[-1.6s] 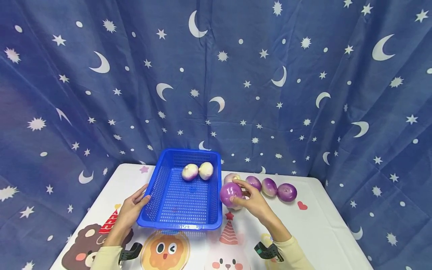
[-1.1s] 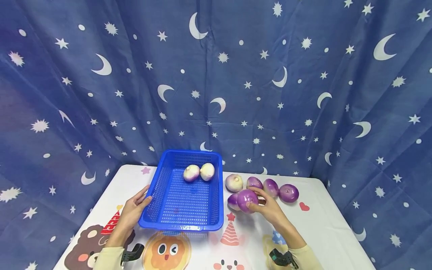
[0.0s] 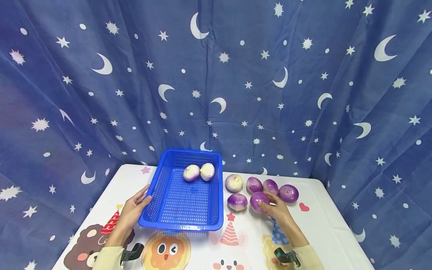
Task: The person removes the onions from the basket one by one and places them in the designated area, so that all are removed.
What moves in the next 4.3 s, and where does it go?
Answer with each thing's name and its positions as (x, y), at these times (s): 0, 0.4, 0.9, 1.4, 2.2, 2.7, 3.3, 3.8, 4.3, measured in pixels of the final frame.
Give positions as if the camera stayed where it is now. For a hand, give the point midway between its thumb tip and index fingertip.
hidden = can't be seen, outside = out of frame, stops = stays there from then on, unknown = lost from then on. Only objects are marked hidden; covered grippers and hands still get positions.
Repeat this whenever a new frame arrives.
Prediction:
right hand: (260, 197) (260, 199) (261, 200) (266, 200) (257, 192) (245, 195) (227, 195) (208, 191) (198, 181)

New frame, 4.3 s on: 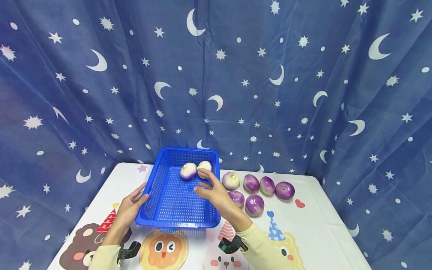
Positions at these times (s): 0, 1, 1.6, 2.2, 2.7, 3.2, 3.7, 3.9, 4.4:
white and purple onion: (188, 171) (188, 171) (188, 171) (188, 171) (187, 171) (180, 175) (178, 176) (177, 177) (172, 185)
right hand: (195, 179) (186, 164) (185, 169) (184, 170) (183, 170) (181, 173) (177, 175) (177, 175) (173, 182)

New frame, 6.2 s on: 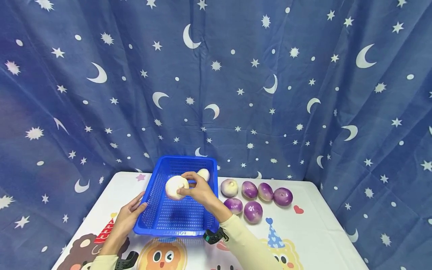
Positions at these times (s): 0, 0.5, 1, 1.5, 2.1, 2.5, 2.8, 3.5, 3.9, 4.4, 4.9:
white and purple onion: (177, 187) (185, 191) (195, 193) (213, 188) (232, 194) (245, 199) (255, 203) (273, 207) (274, 211) stops
right hand: (179, 184) (187, 189) (197, 189) (216, 185) (234, 191) (248, 195) (257, 199) (276, 204) (277, 207) stops

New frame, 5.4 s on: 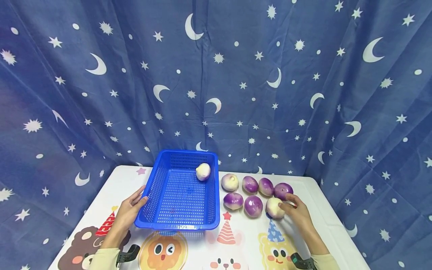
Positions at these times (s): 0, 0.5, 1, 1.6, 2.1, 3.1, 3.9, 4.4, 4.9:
right hand: (281, 199) (272, 193) (255, 188) (239, 187) (221, 185) (204, 168) (198, 170) (199, 172) (200, 173)

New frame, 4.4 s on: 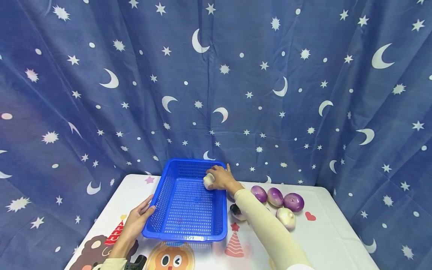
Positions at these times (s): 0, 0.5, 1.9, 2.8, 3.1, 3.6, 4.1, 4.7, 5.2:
mostly white onion: (211, 181) (210, 182) (209, 179) (215, 183) (220, 187) (236, 195) (251, 201) (268, 203) (282, 206)
right hand: (206, 180) (207, 182) (207, 179) (215, 184) (220, 188) (237, 197) (252, 202) (269, 205) (283, 207)

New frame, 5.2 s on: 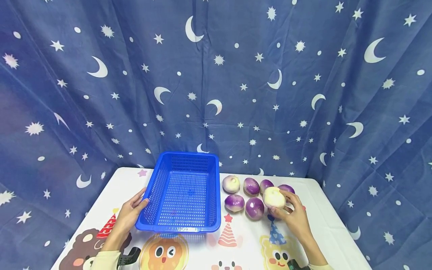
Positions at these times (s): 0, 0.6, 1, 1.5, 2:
mostly white onion: (274, 198) (290, 205) (296, 208) (301, 212) (297, 216)
right hand: (275, 199) (291, 205) (297, 209) (302, 211) (299, 214)

